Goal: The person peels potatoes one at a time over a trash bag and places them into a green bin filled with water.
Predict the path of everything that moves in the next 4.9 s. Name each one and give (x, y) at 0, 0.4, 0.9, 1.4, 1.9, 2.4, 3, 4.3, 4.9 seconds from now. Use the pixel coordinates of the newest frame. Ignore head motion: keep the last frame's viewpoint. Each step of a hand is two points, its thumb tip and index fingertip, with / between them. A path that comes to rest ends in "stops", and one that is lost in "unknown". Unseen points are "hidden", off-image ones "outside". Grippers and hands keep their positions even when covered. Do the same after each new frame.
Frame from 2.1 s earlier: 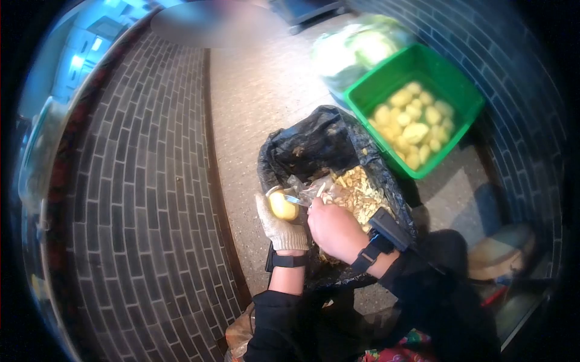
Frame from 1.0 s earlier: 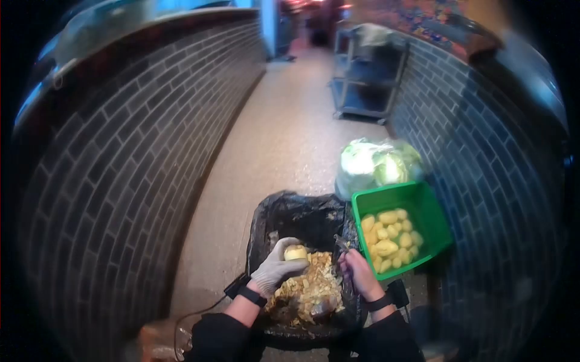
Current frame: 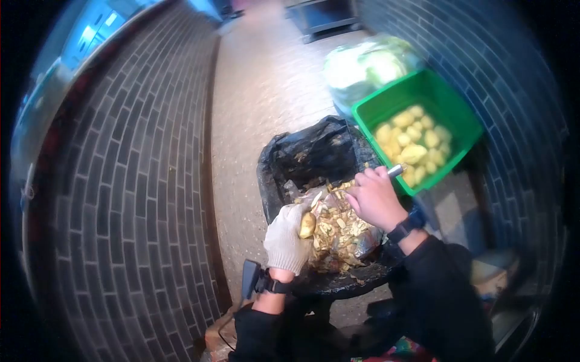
small peeled potato: (307, 225) (307, 225) (308, 226) (309, 229) (302, 229) (302, 230) (298, 227) stops
metal vegetable peeler: (349, 188) (327, 210) (329, 209) (343, 195) (339, 197) (337, 200) (334, 197) (316, 206) (313, 213)
left hand: (310, 227)/(307, 206) (309, 222)/(304, 205) (312, 222)/(308, 203) (324, 237)/(314, 209) (320, 236)/(306, 207) (309, 231)/(295, 192) (312, 230)/(295, 194) (310, 230)/(296, 210) (299, 229)/(292, 209)
right hand: (345, 197)/(351, 198) (331, 213)/(336, 211) (332, 209)/(336, 212) (348, 195)/(353, 197) (339, 199)/(344, 199) (333, 206)/(340, 207) (336, 201)/(344, 203) (318, 213)/(327, 215) (316, 219)/(325, 221)

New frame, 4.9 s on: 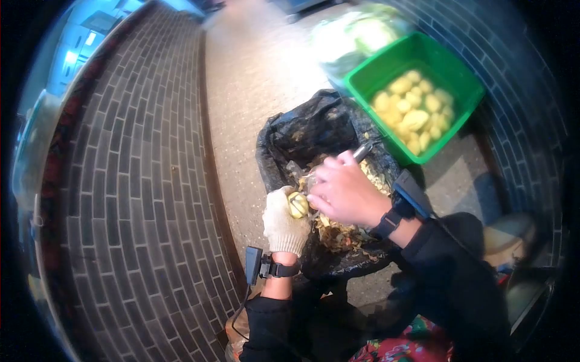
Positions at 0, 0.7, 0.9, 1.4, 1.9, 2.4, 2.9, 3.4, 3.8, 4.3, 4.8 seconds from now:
small peeled potato: (297, 205) (294, 205) (290, 199) (291, 202) (296, 202) (298, 204) (284, 199) (296, 205) (304, 200) (313, 183) (307, 185)
metal vegetable peeler: (310, 192) (329, 172) (316, 181) (319, 176) (330, 173) (333, 173) (314, 192) (329, 181) (324, 193) (353, 184) (351, 176)
left hand: (300, 210)/(290, 190) (310, 211)/(294, 184) (306, 206)/(292, 181) (312, 209)/(293, 182) (314, 209)/(295, 181) (318, 208)/(297, 182) (263, 186)/(285, 178) (271, 184)/(297, 189) (285, 181)/(298, 182) (292, 166)/(306, 166) (280, 172)/(311, 179)
right hand: (313, 198)/(324, 199) (332, 175)/(340, 180) (322, 183)/(328, 188) (331, 175)/(335, 182) (332, 174)/(338, 178) (337, 177)/(343, 180) (323, 189)/(328, 188) (330, 183)/(336, 183) (329, 197)/(335, 196) (341, 152)/(349, 168) (350, 149)/(357, 174)

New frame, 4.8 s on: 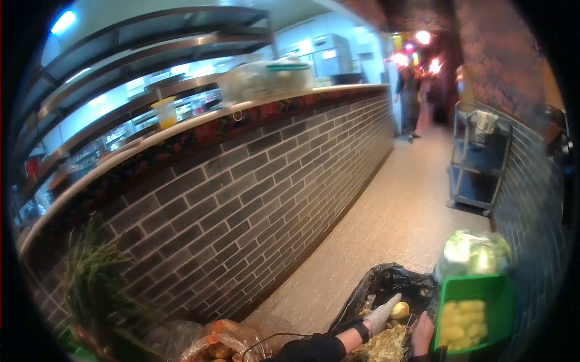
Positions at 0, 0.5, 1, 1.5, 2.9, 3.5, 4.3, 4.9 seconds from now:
metal vegetable peeler: (412, 325) (413, 317) (415, 313) (412, 312) (424, 310) (423, 310) (411, 313) (409, 314)
left hand: (398, 294)/(403, 310) (400, 296)/(405, 306) (407, 293)/(407, 303) (402, 305)/(401, 307) (398, 296)/(403, 307) (393, 295)/(402, 304) (396, 303)/(401, 309) (397, 305)/(401, 309)
right hand: (426, 312)/(415, 327) (426, 307)/(417, 320) (425, 302)/(420, 315) (417, 308)/(413, 317) (431, 304)/(427, 314) (431, 303)/(427, 314) (420, 307)/(416, 318) (418, 310)/(415, 318)

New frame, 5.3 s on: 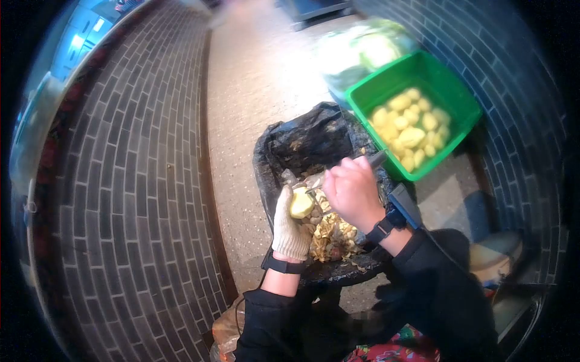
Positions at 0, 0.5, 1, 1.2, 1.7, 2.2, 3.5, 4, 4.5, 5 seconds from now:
small peeled potato: (301, 203) (302, 206) (310, 207) (310, 210) (313, 207) (299, 196) (304, 186) (420, 159) hidden hidden
metal vegetable peeler: (320, 186) (334, 184) (323, 192) (336, 178) (332, 179) (347, 178) (347, 185) (389, 174) (402, 164) (370, 205)
left hand: (282, 185)/(303, 185) (283, 191)/(304, 189) (290, 188)/(313, 186) (288, 188)/(311, 192) (300, 191)/(314, 186) (284, 189)/(291, 176) (322, 187)/(301, 171) (429, 165)/(414, 149) (420, 175)/(411, 168) (241, 333)/(221, 323)
right hand: (325, 175)/(335, 188) (336, 168)/(345, 182) (329, 174)/(340, 190) (340, 162)/(350, 179) (342, 163)/(350, 179) (342, 171)/(357, 188) (357, 192)/(360, 190) (394, 184)/(403, 183) (408, 178)/(413, 173) (372, 211)/(375, 204)

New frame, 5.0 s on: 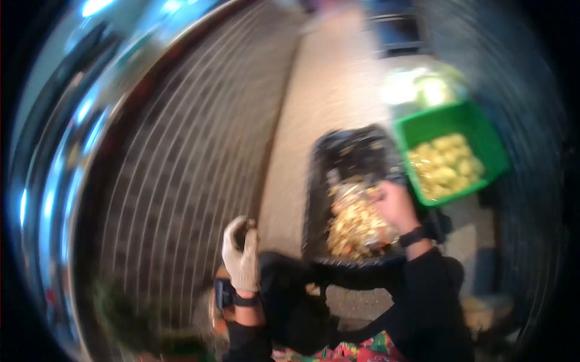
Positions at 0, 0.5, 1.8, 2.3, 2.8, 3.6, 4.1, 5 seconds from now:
metal vegetable peeler: (374, 195) (360, 201) (374, 217) (367, 224) (371, 223) (365, 170) (345, 163) (324, 190)
large potato: hidden hidden (240, 295) (209, 285) (261, 202) (315, 167) (322, 172) (312, 166)
left hand: (254, 233)/(246, 220) (191, 313)/(187, 309) (233, 294)/(237, 288) (193, 286)/(205, 274) (242, 196)/(261, 186) (308, 160)/(316, 159) (314, 163)/(324, 162) (306, 157)/(308, 157)
right hand: (374, 199)/(378, 195) (355, 209)/(359, 204) (368, 224)/(373, 221) (361, 229)/(364, 225) (364, 227)/(368, 219) (362, 176)/(365, 177) (347, 168)/(349, 173) (330, 193)/(332, 196)

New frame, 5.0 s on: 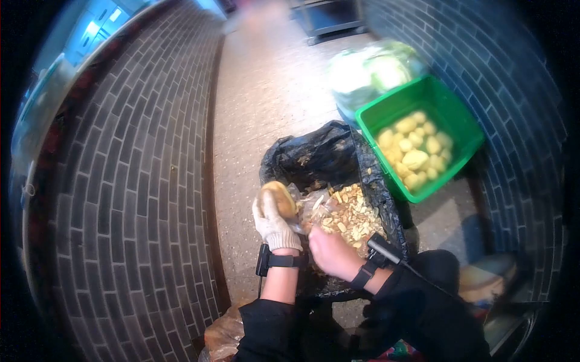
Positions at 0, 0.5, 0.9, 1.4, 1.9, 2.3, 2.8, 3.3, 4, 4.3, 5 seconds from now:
metal vegetable peeler: (304, 229) (318, 191) (319, 197) (305, 219) (308, 211) (316, 193) (295, 225) (305, 208) (314, 197) (297, 231) (314, 201)
large potato: (278, 201) (294, 205) (295, 207) (279, 208) (271, 205) (294, 207) (265, 204) (283, 207) (286, 206) (273, 205) (285, 203)
left hand: (269, 192)/(269, 188) (273, 193)/(290, 185) (276, 195)/(288, 191) (253, 202)/(273, 194) (246, 200)/(270, 187) (265, 194)/(291, 187) (239, 203)/(262, 188) (259, 198)/(281, 188) (255, 196)/(276, 187) (247, 202)/(270, 192) (255, 195)/(283, 183)
right hand: (313, 232)/(317, 234) (329, 198)/(332, 202) (324, 208)/(327, 210) (310, 230)/(316, 231) (318, 221)/(321, 222) (325, 201)/(330, 202) (307, 232)/(312, 232) (316, 219)/(322, 216) (321, 211)/(325, 210) (303, 240)/(310, 238) (321, 211)/(331, 213)

